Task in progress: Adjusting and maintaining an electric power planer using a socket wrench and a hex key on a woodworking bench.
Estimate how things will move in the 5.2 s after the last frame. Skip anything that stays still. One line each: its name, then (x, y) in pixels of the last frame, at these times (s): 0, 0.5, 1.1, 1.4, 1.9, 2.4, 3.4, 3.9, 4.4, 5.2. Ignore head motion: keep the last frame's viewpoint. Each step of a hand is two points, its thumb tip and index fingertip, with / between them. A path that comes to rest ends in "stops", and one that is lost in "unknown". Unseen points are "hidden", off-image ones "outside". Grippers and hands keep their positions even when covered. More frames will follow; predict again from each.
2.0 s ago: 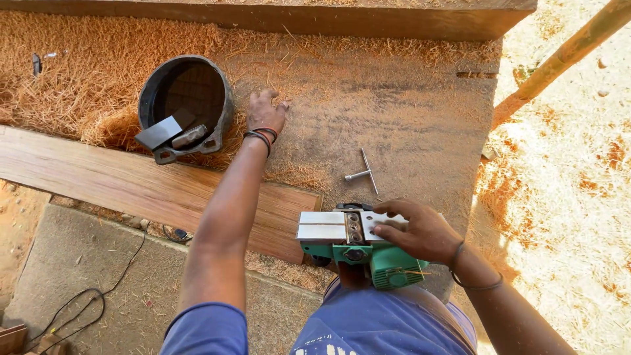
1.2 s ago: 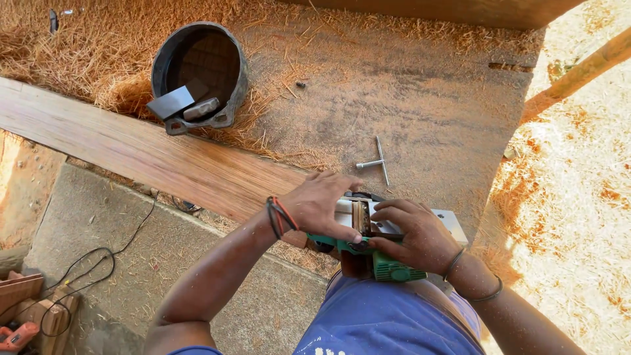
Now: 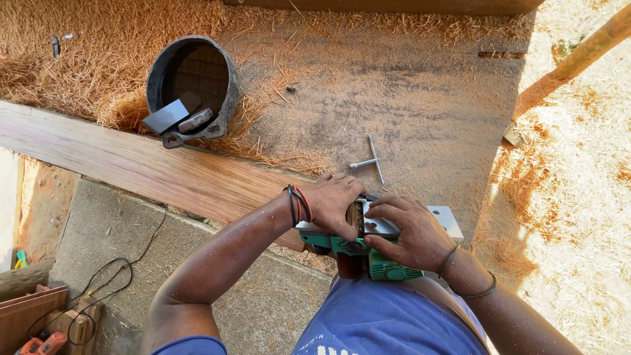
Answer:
metal T-handle socket wrench: (373, 161) (373, 161) (376, 156) (387, 153) (367, 190) (374, 184) (366, 197) (364, 192) (397, 164) (392, 164)
left hand: (349, 239)/(364, 192) (356, 238)/(356, 199) (352, 233)/(353, 198) (351, 235)/(352, 197) (350, 235)/(349, 198) (348, 236)/(350, 199) (347, 238)/(348, 200) (349, 241)/(349, 201) (349, 239)/(351, 201) (347, 245)/(346, 199)
right hand: (370, 241)/(371, 213) (378, 202)/(379, 191) (381, 161)/(390, 152) (392, 161)/(395, 152) (375, 188)/(375, 176) (370, 199)/(371, 183) (373, 194)/(374, 176) (366, 188)/(366, 170) (395, 179)/(396, 160) (371, 206)/(371, 198)

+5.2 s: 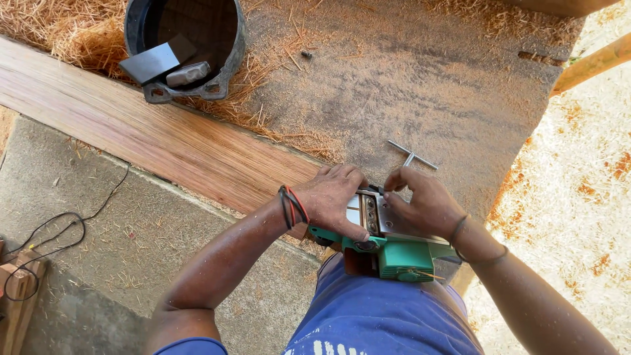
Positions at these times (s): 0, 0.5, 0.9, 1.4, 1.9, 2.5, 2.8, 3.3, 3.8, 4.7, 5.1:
metal T-handle socket wrench: (410, 158) (410, 158) (410, 158) (409, 159) (389, 183) (387, 184) (388, 187) (388, 184) (394, 206) (385, 212) (405, 181)
left hand: (360, 241)/(357, 188) (353, 247)/(352, 181) (352, 246)/(355, 186) (353, 242)/(369, 222) (352, 246)/(366, 225) stops
right hand: (386, 199)/(385, 190) (374, 189)/(371, 174) (379, 183)/(369, 174) (407, 154)/(411, 149) (393, 180)/(391, 175) (383, 178)/(388, 186) (384, 175)/(392, 189) (387, 186)/(385, 183) (384, 201)/(386, 201) (387, 219)/(377, 215) (407, 197)/(394, 200)

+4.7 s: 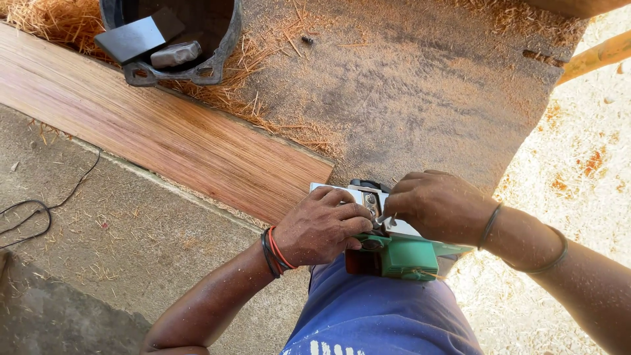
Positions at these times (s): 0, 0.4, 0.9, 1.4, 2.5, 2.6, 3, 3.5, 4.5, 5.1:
metal T-handle socket wrench: (392, 213) (415, 182) (417, 141) stops
left hand: (357, 251)/(369, 229) (357, 249)/(370, 227) (355, 247)/(374, 213) (365, 239)/(358, 183) (355, 231)/(353, 185) (355, 231)/(353, 185) (355, 233)/(353, 184) (359, 236)/(357, 185) (362, 235)/(350, 192) (363, 236)/(345, 195)
right hand: (394, 220)/(383, 215) (416, 198)/(402, 201) (397, 191)/(397, 167) (384, 238)/(377, 223) (384, 241)/(378, 222) (384, 242)/(378, 222) (384, 243)/(378, 224) stops

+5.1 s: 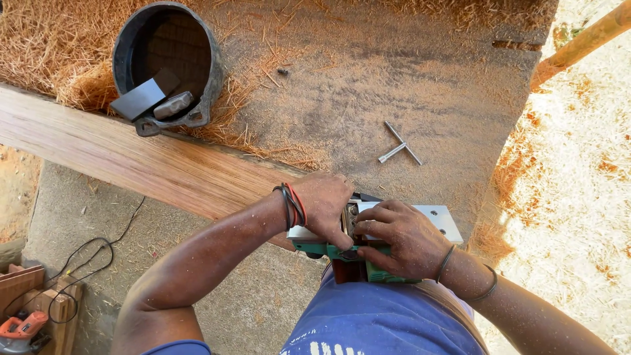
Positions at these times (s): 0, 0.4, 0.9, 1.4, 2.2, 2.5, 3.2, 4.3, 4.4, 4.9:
metal T-handle socket wrench: (400, 146) (400, 146) (400, 146) (400, 146) (402, 141) (387, 162) (345, 210) (402, 157) (400, 156) (389, 152)
left hand: (343, 245)/(329, 207) (343, 243)/(332, 203) (344, 243)/(339, 202) (349, 253)/(340, 197) (340, 244)/(342, 200) (338, 250)/(337, 200) stops
right hand: (365, 254)/(356, 234) (364, 254)/(356, 234) (364, 252)/(356, 233) (366, 251)/(359, 232) (408, 146)/(412, 136) (398, 160)/(393, 153) (358, 218)/(351, 205) (407, 160)/(409, 149) (402, 159)/(401, 149) (350, 240)/(349, 227)

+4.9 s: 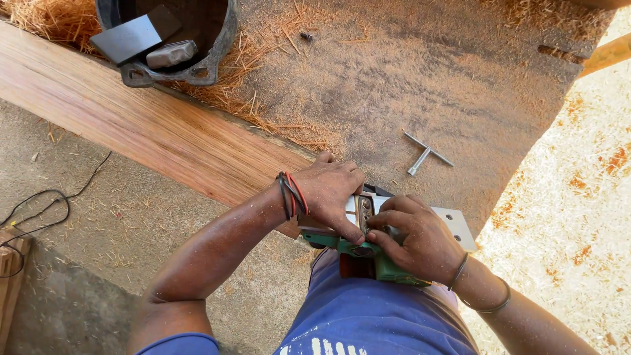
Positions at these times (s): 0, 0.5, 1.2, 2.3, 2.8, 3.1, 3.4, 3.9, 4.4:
left hand: (354, 246)/(349, 192) (352, 243)/(347, 192) (356, 244)/(366, 187) (353, 241)/(360, 193) (355, 242)/(358, 188) (354, 240)/(359, 191) (352, 238)/(360, 191) stops

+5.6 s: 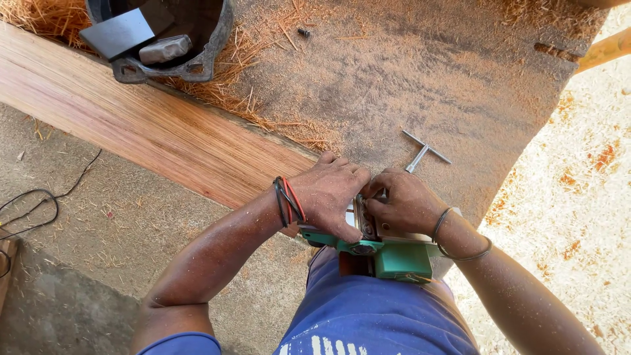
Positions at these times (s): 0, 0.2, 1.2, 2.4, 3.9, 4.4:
slotted metal planer blade plate: (365, 216) (365, 216) (365, 216) (366, 215) (340, 226) (350, 200)
left hand: (352, 238)/(356, 190) (352, 238)/(357, 188) (352, 237)/(358, 187) (356, 243)/(352, 185) (329, 265)/(337, 185) (332, 245)/(334, 168)
right hand: (370, 203)/(371, 198) (367, 201)/(370, 195) (375, 208)/(369, 199) (379, 239)/(369, 201) (373, 219)/(358, 200) (362, 189)/(359, 185)

